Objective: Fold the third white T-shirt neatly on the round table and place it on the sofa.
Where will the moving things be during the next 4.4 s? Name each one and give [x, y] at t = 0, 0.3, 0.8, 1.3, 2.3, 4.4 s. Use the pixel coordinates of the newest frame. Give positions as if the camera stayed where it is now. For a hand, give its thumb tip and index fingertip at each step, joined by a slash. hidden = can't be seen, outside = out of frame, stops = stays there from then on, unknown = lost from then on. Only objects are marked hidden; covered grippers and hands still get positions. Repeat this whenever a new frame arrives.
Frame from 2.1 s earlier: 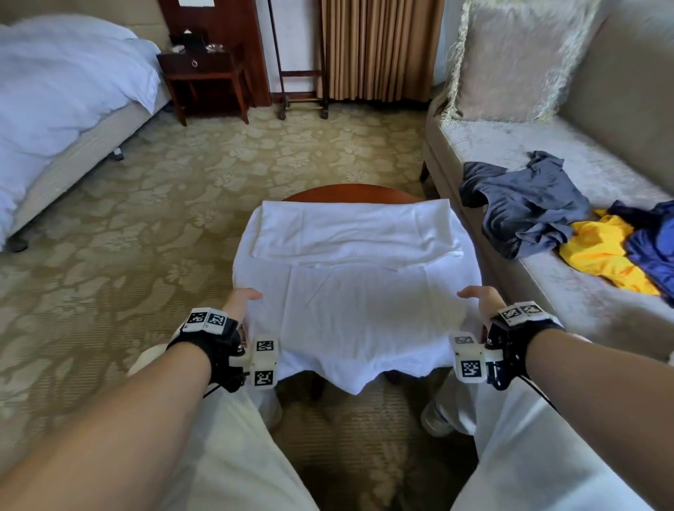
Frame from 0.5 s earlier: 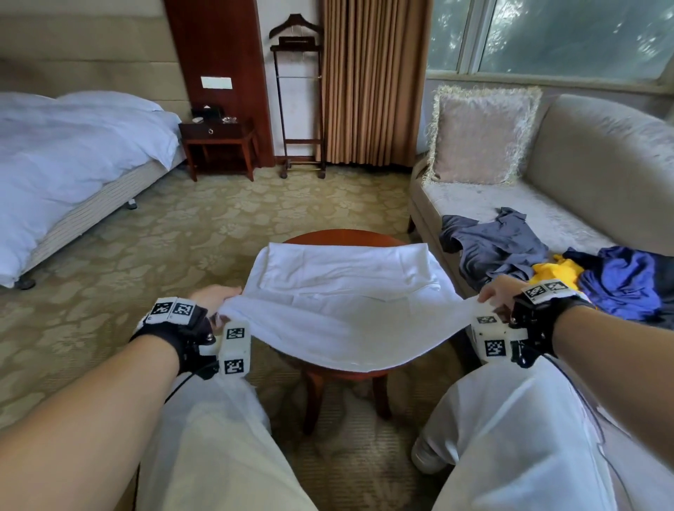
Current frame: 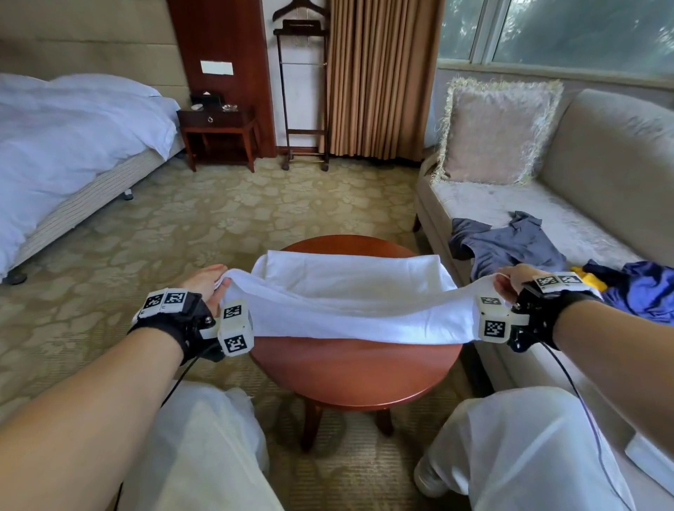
white T-shirt: [353, 302] [355, 291] [354, 288] [353, 290] [336, 301] [373, 354]
right hand: [499, 268]/[496, 265] [481, 260]/[482, 253] [465, 260]/[468, 268] [436, 253]/[448, 250] [379, 281]/[393, 264] [452, 313]/[445, 332]

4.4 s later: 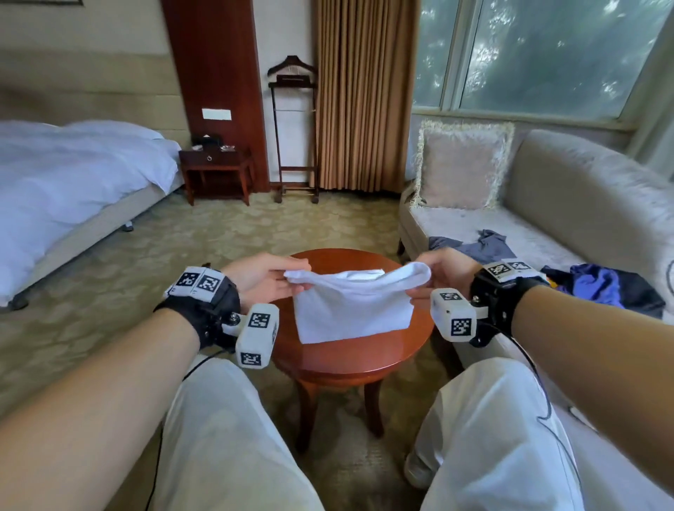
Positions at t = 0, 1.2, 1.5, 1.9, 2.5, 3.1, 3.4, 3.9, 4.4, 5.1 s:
white T-shirt: [353, 303] [354, 310] [353, 316] [353, 320] [352, 304] [353, 314] [353, 306] [357, 294] [361, 290] [354, 294]
left hand: [316, 267]/[312, 270] [320, 265]/[308, 277] [320, 273]/[308, 279] [323, 275]/[319, 276] [326, 287]/[304, 297] [321, 338]/[306, 341] [319, 321]/[313, 321] [314, 310]/[321, 296] [320, 284]/[316, 293] [311, 278]/[302, 293]
right hand: [409, 273]/[402, 282] [385, 264]/[394, 271] [382, 270]/[391, 281] [373, 278]/[379, 278] [375, 283]/[393, 290] [384, 329]/[390, 332] [387, 320]/[399, 327] [405, 298]/[398, 295] [401, 297]/[402, 293] [392, 275]/[392, 291]

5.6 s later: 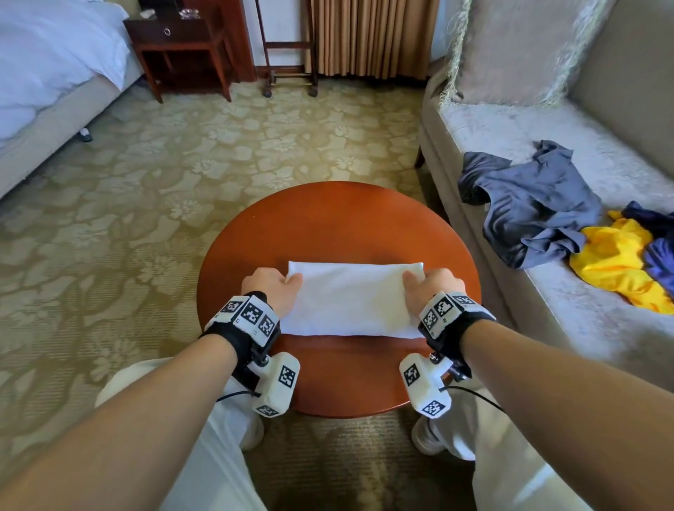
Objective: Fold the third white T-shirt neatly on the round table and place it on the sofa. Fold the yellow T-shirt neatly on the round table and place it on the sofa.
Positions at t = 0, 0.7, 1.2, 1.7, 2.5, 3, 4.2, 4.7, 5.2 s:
white T-shirt: [354, 300] [368, 324] [402, 291] [520, 304] hidden outside outside stops
yellow printed T-shirt: [617, 261] [617, 261] [617, 261] [617, 261] [617, 261] [617, 261] [617, 261] [623, 250] [668, 252]
left hand: [296, 272]/[281, 298] [338, 321]/[292, 301] [368, 296]/[351, 299] [435, 265]/[419, 250] outside outside outside [629, 282]/[617, 275] outside
right hand: [411, 269]/[421, 284] [403, 313]/[418, 308] unknown

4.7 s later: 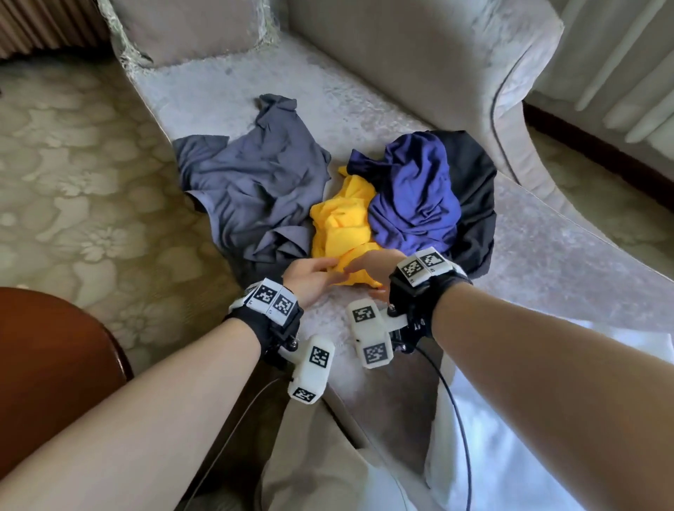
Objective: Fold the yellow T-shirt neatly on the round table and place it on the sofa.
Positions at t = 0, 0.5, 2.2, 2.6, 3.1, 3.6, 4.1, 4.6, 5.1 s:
yellow printed T-shirt: [345, 227] [358, 237] hidden hidden hidden hidden hidden hidden hidden
left hand: [351, 275]/[345, 263] [359, 219]/[369, 201] unknown
right hand: [356, 272]/[365, 258] [348, 235]/[377, 228] unknown

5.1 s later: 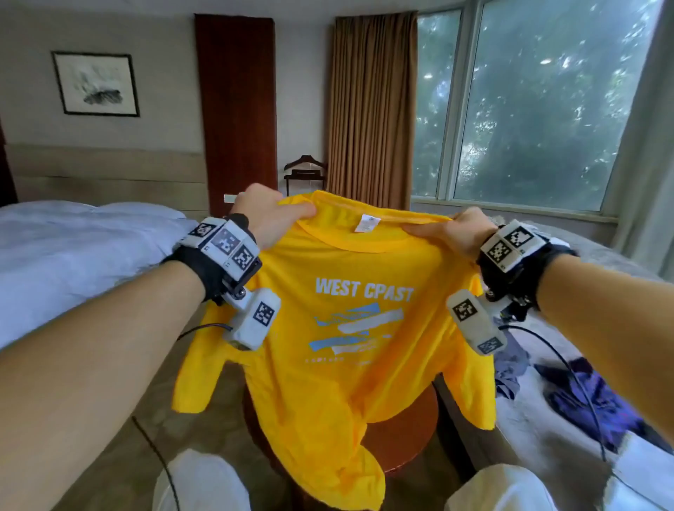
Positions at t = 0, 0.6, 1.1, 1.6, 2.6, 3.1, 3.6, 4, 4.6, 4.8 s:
yellow printed T-shirt: [342, 332] [357, 387] [345, 408] [343, 420] [351, 423] [353, 419] [355, 413] [353, 408] [331, 416] [325, 418]
left hand: [320, 200]/[283, 220] [308, 320]/[292, 306] [271, 333]/[283, 333] [289, 346]/[284, 353] [372, 391]/[349, 373] [370, 386]/[347, 360] [389, 381]/[377, 368] [373, 366]/[355, 358] [264, 394]/[249, 401] [253, 393]/[238, 399]
right hand: [404, 222]/[432, 232] [396, 281]/[433, 279] [401, 334]/[403, 332] [394, 349]/[394, 351] [421, 395]/[421, 397] unknown

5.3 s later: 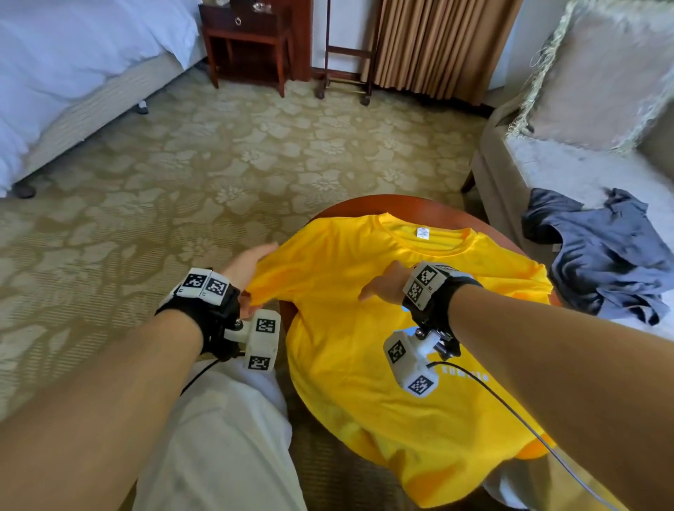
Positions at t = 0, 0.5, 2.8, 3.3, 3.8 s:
yellow printed T-shirt: [398, 339] [398, 340] [417, 332] [427, 303] [436, 358]
left hand: [284, 241]/[273, 275] [268, 274]/[258, 280] [333, 232]/[335, 230] [347, 180]/[348, 175] [335, 281]/[344, 270]

